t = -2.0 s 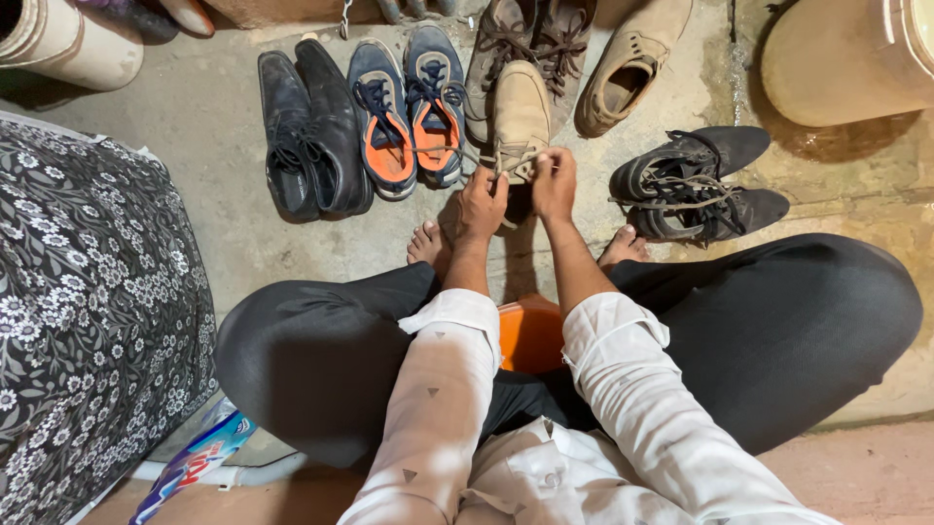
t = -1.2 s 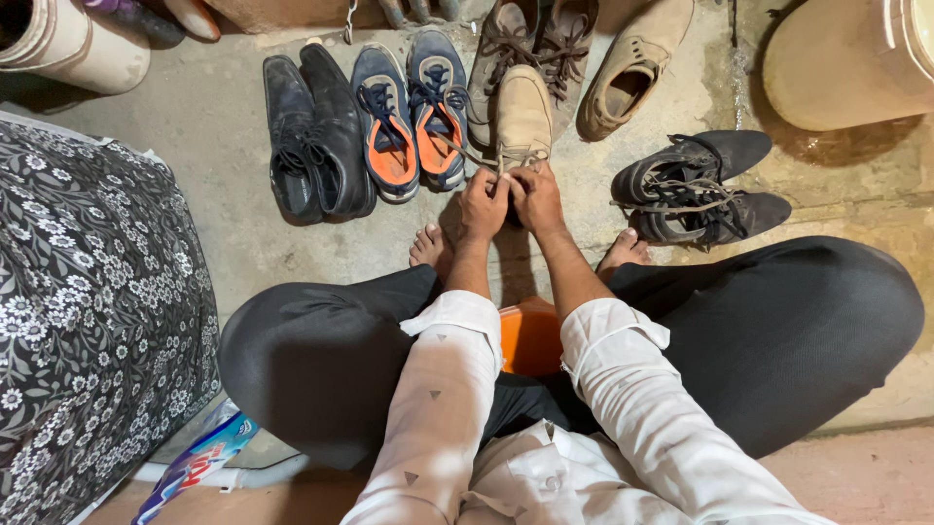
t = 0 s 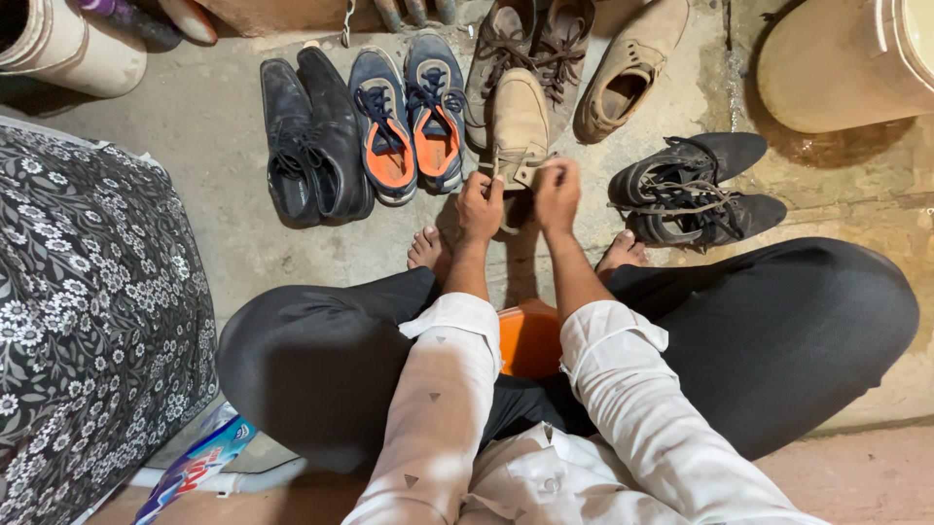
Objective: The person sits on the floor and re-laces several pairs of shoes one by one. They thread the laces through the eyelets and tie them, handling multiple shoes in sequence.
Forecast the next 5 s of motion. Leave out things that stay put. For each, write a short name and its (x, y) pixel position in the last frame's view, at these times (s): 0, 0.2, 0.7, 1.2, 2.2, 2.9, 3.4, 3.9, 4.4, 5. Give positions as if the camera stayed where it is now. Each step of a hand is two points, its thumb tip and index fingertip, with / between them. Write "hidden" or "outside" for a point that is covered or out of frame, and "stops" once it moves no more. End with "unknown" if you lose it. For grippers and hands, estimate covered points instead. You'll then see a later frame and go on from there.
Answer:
tan shoelace: (528, 160) (547, 164) (534, 162) (531, 162) (531, 164) (520, 156) (526, 157) (525, 157) (498, 149) (482, 152)
left hand: (502, 178)/(490, 185) (507, 182)/(490, 187) (516, 166)/(522, 156) (526, 171)/(526, 163) (525, 164)/(526, 156) (508, 153)/(503, 152) (521, 157)/(520, 149) (525, 164)/(522, 162) (469, 107)/(462, 105) (507, 160)/(491, 168)
right hand: (554, 167)/(551, 166) (592, 164)/(601, 161) (521, 185)/(534, 174) (539, 176)/(541, 176) (538, 177)/(540, 177) (538, 176)/(541, 178) (538, 178)/(539, 177) (538, 176)/(541, 177) (537, 178)/(539, 179) (522, 166)/(527, 165)

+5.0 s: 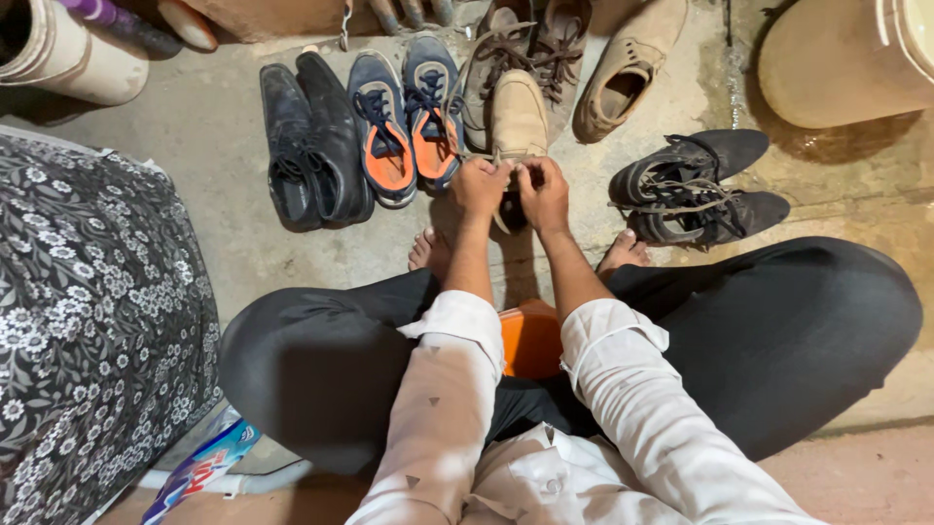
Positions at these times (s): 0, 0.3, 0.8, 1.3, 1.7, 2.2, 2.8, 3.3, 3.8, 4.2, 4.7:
tan shoelace: (482, 155) (486, 155) (497, 157) (508, 147) (507, 148) (523, 157) (515, 157) (514, 158) (542, 151) (559, 158) (555, 159)
right hand: (521, 168)/(526, 167) (509, 172)/(507, 160) (510, 170)/(512, 163) (527, 164)/(527, 155) (502, 180)/(502, 164) (545, 158)/(547, 156) (504, 178)/(506, 166) (510, 171)/(510, 167) (589, 158)/(591, 158) (520, 162)/(521, 155) (505, 166)/(505, 160)

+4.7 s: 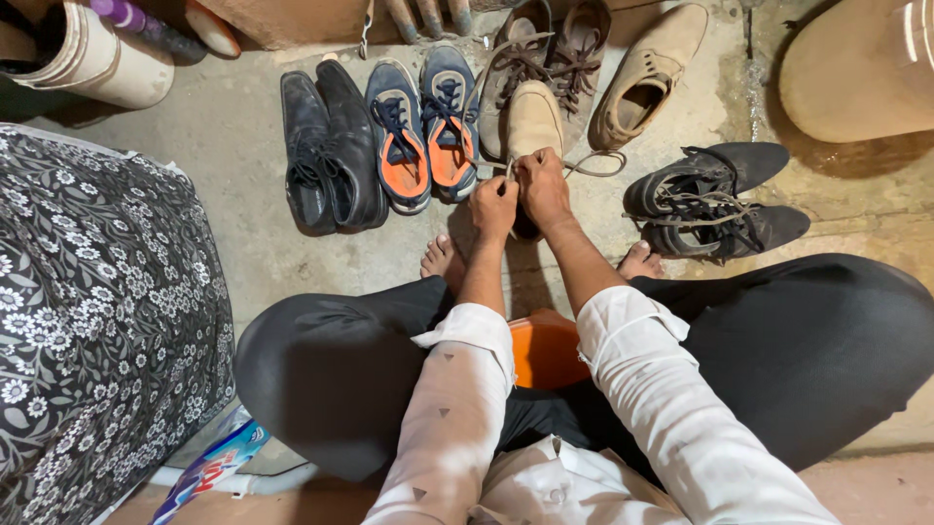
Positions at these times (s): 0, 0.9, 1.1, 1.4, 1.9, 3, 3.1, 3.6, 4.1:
tan shoelace: (569, 165) (571, 165) (569, 164) (568, 166) (540, 166) (537, 165) (546, 163) (538, 162) (537, 162)
right hand: (519, 171)/(519, 165) (525, 170)/(524, 152) (517, 175)/(510, 150) (520, 170)/(520, 163) (553, 157)/(551, 149) (541, 168)/(545, 163) (561, 166)/(564, 164) (522, 171)/(526, 152) (547, 164)/(550, 161)

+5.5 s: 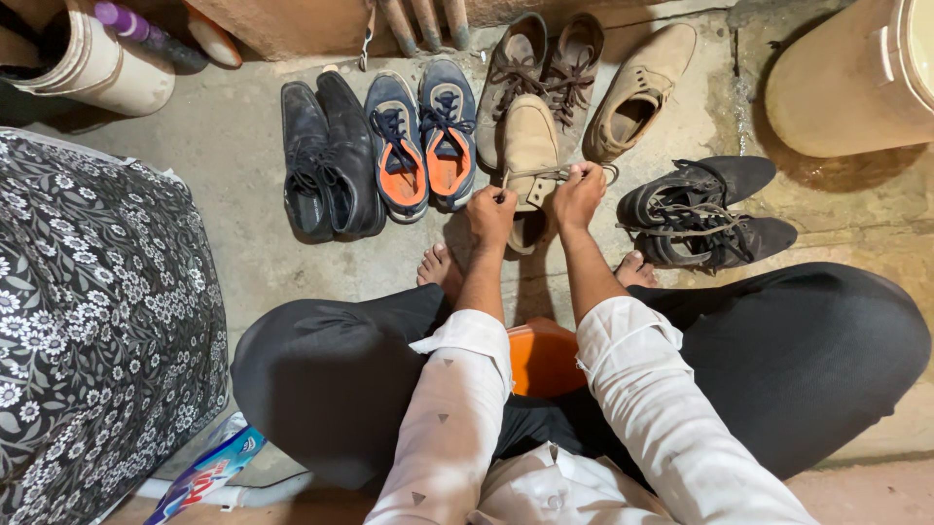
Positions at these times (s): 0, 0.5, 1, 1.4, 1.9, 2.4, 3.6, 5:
tan shoelace: (549, 172) (574, 174) (560, 175) (533, 166) (551, 178) (543, 178) (533, 175) (533, 176)
left hand: (508, 190)/(503, 192) (506, 189)/(502, 190) (507, 188)/(502, 190) (530, 169)/(529, 172) (443, 148)/(466, 167) (541, 187)/(531, 189) stops
right hand: (575, 166)/(579, 166) (524, 181)/(526, 174) (582, 159)/(584, 157) (516, 153)/(509, 154) (565, 184)/(569, 187) (553, 190)/(563, 173) (548, 181)/(554, 161) (549, 183)/(552, 175)

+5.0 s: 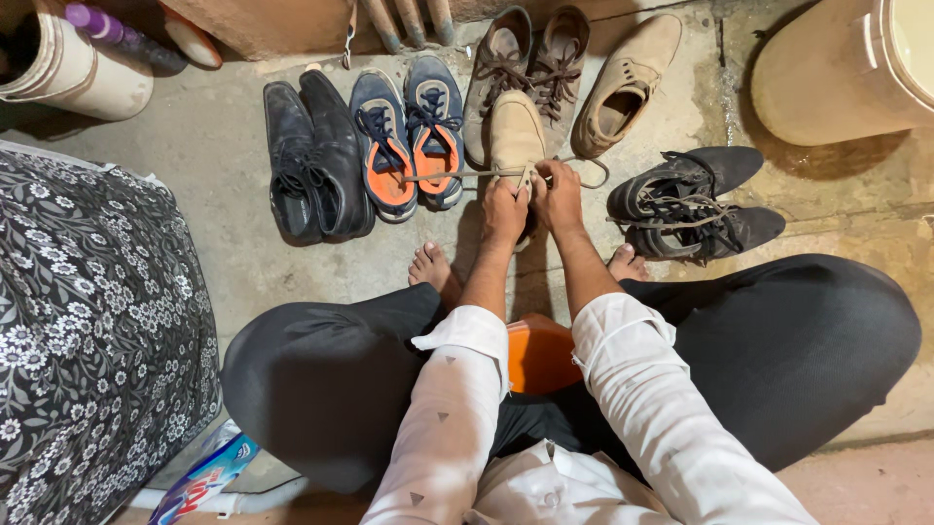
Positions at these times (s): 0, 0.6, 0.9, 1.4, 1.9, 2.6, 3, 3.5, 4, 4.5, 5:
tan suede shoe: (517, 155) (516, 157) (517, 156) (516, 151) (517, 157) (516, 158) (516, 163) (517, 158) (598, 77) (677, 117) (675, 113)
tan shoelace: (520, 172) (537, 169) (547, 165) (534, 168) (564, 160) (557, 163) (596, 123) (587, 124) (593, 192) (526, 212) (545, 193)
left hand: (526, 188)/(513, 190) (524, 188)/(512, 190) (524, 187)/(512, 190) (524, 186)/(512, 191) (524, 186)/(512, 189) (524, 187)/(512, 190) (526, 188)/(513, 191) (535, 230)/(532, 228) (592, 162)/(592, 148) (660, 172)/(663, 169) (657, 167)/(666, 162)
right hand: (536, 179)/(539, 171) (585, 178)/(598, 172) (589, 149)/(586, 148) (527, 176)/(532, 162) (601, 137)/(597, 141) (558, 156)/(563, 158) (617, 118)/(606, 119) (606, 89)/(597, 96) (599, 200)/(590, 203) (546, 213)/(537, 219) (547, 213)/(537, 219)

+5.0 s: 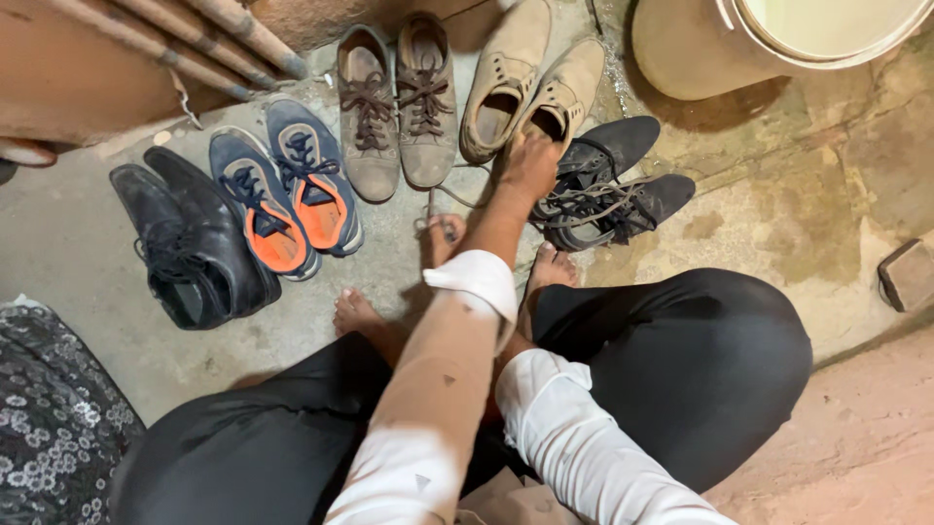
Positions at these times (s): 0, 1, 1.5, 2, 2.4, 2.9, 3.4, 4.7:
tan shoelace: (441, 207) (640, 174) (614, 204) (558, 180) stops
brown shoe with dark laces: (368, 114) (368, 114) (368, 114) (368, 114) (368, 114) (385, 110) (383, 87) (415, 111)
brown shoe with dark laces: (425, 101) (425, 101) (425, 101) (425, 101) (425, 101) (425, 99) (419, 85) (349, 122)
left hand: (551, 157)/(558, 151) (611, 200)/(609, 209) (589, 206)/(576, 176) (481, 180)/(479, 171) (455, 186)/(452, 178) (454, 199)/(452, 193) (451, 203)/(449, 198) (397, 190)/(371, 179)
right hand: (465, 221)/(458, 228) (709, 83)/(714, 86) (638, 180)/(647, 175) (545, 160)/(550, 152) (462, 126)/(462, 111) (445, 106)/(421, 72) (425, 78)/(424, 69) (419, 138)/(416, 137)

